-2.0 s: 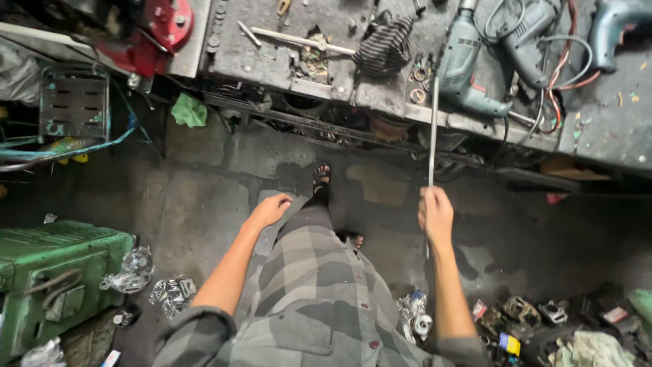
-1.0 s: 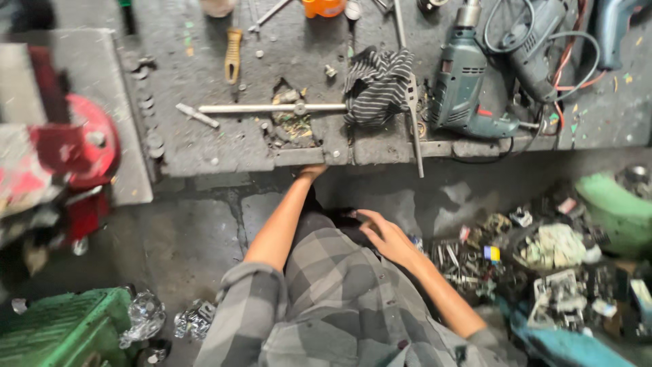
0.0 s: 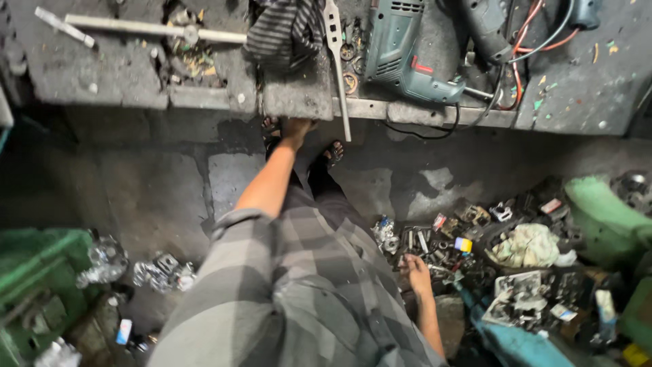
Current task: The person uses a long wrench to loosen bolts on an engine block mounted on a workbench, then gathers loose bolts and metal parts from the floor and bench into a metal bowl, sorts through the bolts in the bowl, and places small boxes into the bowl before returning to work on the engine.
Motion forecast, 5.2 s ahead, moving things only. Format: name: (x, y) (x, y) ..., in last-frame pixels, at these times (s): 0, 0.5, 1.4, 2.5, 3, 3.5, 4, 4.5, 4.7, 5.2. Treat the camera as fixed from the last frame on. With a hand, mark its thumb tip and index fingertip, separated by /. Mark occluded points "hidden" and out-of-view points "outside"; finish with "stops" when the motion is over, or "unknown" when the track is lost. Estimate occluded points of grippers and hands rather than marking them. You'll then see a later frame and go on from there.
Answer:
rusty metal bucket: hidden (225, 185) (172, 61) (86, 76) (110, 57) stops
white rag bunched with blue plastic packet: hidden (225, 182) (147, 58) outside (46, 216) (7, 207) outside (2, 158) (24, 149) (20, 168)
flat green and blue packet: hidden hidden hidden hidden (194, 61) (194, 61) (194, 61) (194, 61) (194, 61) (174, 46)
bunch of yellow and red valve boxes: hidden (245, 205) (136, 119) (45, 106) (45, 106) (197, 111) (171, 101) (121, 73) (115, 110) (78, 84)
left hand: (302, 107)/(298, 105) (200, 215)/(192, 214) (125, 80)/(112, 61) (122, 145)/(4, 27) (56, 208)/(78, 185) (38, 198)/(12, 183) (15, 178)/outside (42, 155)/(8, 135) (57, 146)/(39, 129) (51, 157)/(36, 142)
right hand: (402, 235)/(395, 232) (384, 182)/(380, 183) (177, 121)/(137, 2) (189, 31)/outside (111, 179)/(34, 131) (247, 113)/(173, 82) (225, 89)/(175, 78) (221, 95)/(142, 40) (210, 144)/(134, 79) (206, 46)/(202, 43)

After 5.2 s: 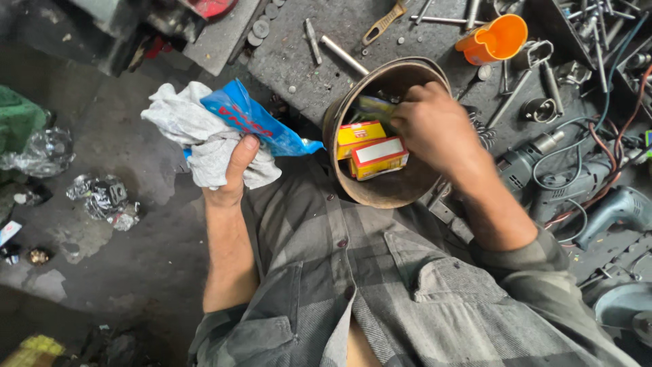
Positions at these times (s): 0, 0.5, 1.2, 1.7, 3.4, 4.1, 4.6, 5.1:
white rag bunched with blue plastic packet: (222, 131) (289, 173) (208, 164) (229, 155) (231, 155) (233, 157) (249, 145) (250, 99)
flat green and blue packet: (375, 108) (337, 142) hidden hidden hidden hidden hidden hidden
bunch of yellow and red valve boxes: (376, 155) (376, 155) (408, 162) (391, 178) (398, 138) (398, 138) (375, 166) (546, 95)
left hand: (254, 138)/(244, 116) (278, 146)/(296, 133) (218, 167)/(210, 145) (238, 162)/(231, 136) (244, 160)/(233, 138) (243, 163)/(230, 147) (260, 153)/(245, 133) (270, 113)/(242, 98)
right hand: (401, 128)/(398, 122) (367, 140)/(363, 106) (403, 168)/(392, 142) (371, 183)/(385, 145) (413, 40)/(411, 29) (403, 161)/(382, 124) (393, 189)/(370, 142) (540, 114)/(538, 58)

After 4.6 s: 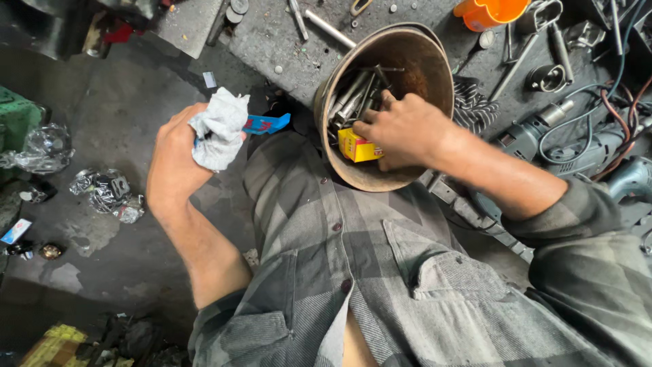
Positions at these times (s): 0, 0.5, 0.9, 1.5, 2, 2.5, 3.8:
white rag bunched with blue plastic packet: (226, 128) (227, 79) (318, 17) outside stops
bunch of yellow and red valve boxes: (367, 146) (545, 54) (541, 68) (322, 110) (306, 112) (293, 222) (228, 199)
small yellow and red valve box: (348, 143) (348, 143) (348, 143) (348, 143) (348, 143) (355, 142) (242, 160)
left hand: (243, 137)/(225, 117) (252, 94)/(221, 79) (325, 27)/outside (309, 166)/(300, 80) (307, 138)/(264, 94) (288, 236)/(292, 191) (230, 202)/(229, 177)
right hand: (386, 169)/(361, 121) (538, 76)/(538, 11) (539, 87)/(539, 33) (310, 158)/(334, 57) (348, 119)/(368, 54) (376, 160)/(367, 129) (330, 194)/(328, 185)

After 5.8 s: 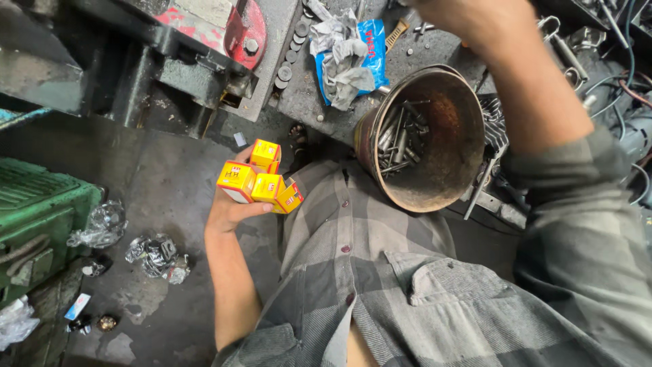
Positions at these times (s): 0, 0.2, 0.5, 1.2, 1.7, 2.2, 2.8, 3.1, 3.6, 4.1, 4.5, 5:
bunch of yellow and red valve boxes: (257, 187) (263, 174) (269, 133) hidden hidden hidden hidden hidden hidden hidden hidden hidden
left hand: (269, 208)/(257, 147) (272, 186)/(260, 148) (272, 130)/(268, 133) (283, 88)/(279, 93) (299, 149)/(297, 149) (318, 138)/(323, 138) (298, 140)/(305, 139) (290, 147)/(296, 145) (309, 142)/(313, 142) (317, 145)/(322, 143) (300, 148)/(307, 145) (281, 154)/(290, 151)

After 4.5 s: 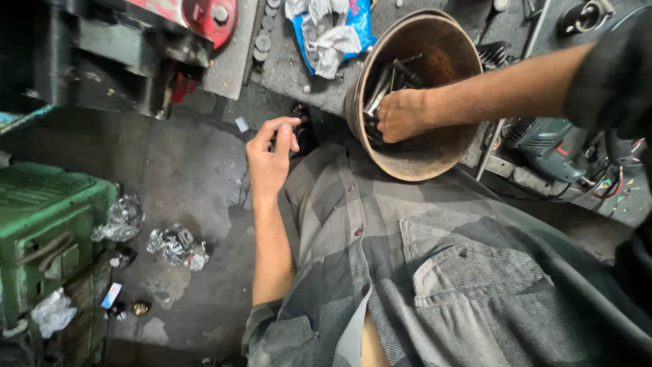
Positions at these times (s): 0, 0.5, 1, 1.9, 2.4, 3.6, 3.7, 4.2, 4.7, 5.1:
short cylindrical steel tool: hidden hidden (395, 103) (418, 99) (401, 119) (300, 119) (304, 119) (310, 118) (290, 125) (302, 122)
left hand: (288, 125)/(295, 121) (270, 132)/(280, 129) (323, 129)/(333, 128) (409, 136)/(402, 110) (392, 137)/(388, 116) (298, 105)/(291, 98) (302, 106)/(297, 99) (310, 107)/(306, 98) (288, 111)/(286, 104) (300, 108)/(298, 100)
right hand: (398, 131)/(400, 130) (402, 126)/(402, 126) (401, 92)/(393, 95) (427, 99)/(425, 67) (431, 97)/(430, 87) (495, 47)/(505, 19) (456, 72)/(449, 51) (398, 121)/(366, 107) (416, 114)/(400, 114) (402, 121)/(381, 111)

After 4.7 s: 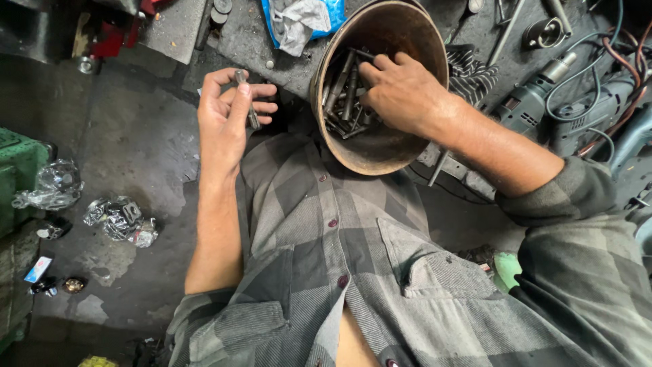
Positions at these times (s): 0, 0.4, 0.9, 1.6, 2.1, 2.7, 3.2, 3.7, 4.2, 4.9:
short cylindrical steel tool: (248, 100) (262, 98) (238, 104) (245, 99) (253, 96) (256, 98) (244, 104) (258, 102) (243, 108) (258, 80)
left hand: (246, 84)/(244, 76) (260, 83)/(259, 73) (235, 87)/(236, 80) (244, 82)/(244, 76) (252, 79)/(253, 72) (257, 82)/(256, 75) (241, 87)/(242, 81) (257, 87)/(256, 80) (241, 93)/(240, 86) (255, 62)/(255, 55)
right hand: (383, 107)/(368, 105) (370, 112)/(349, 99) (408, 93)/(403, 83) (392, 149)/(382, 142) (387, 144)/(391, 130) (359, 106)/(336, 76) (372, 118)/(371, 103) (358, 97)/(356, 96) (368, 105)/(370, 102) (367, 163)/(395, 154)

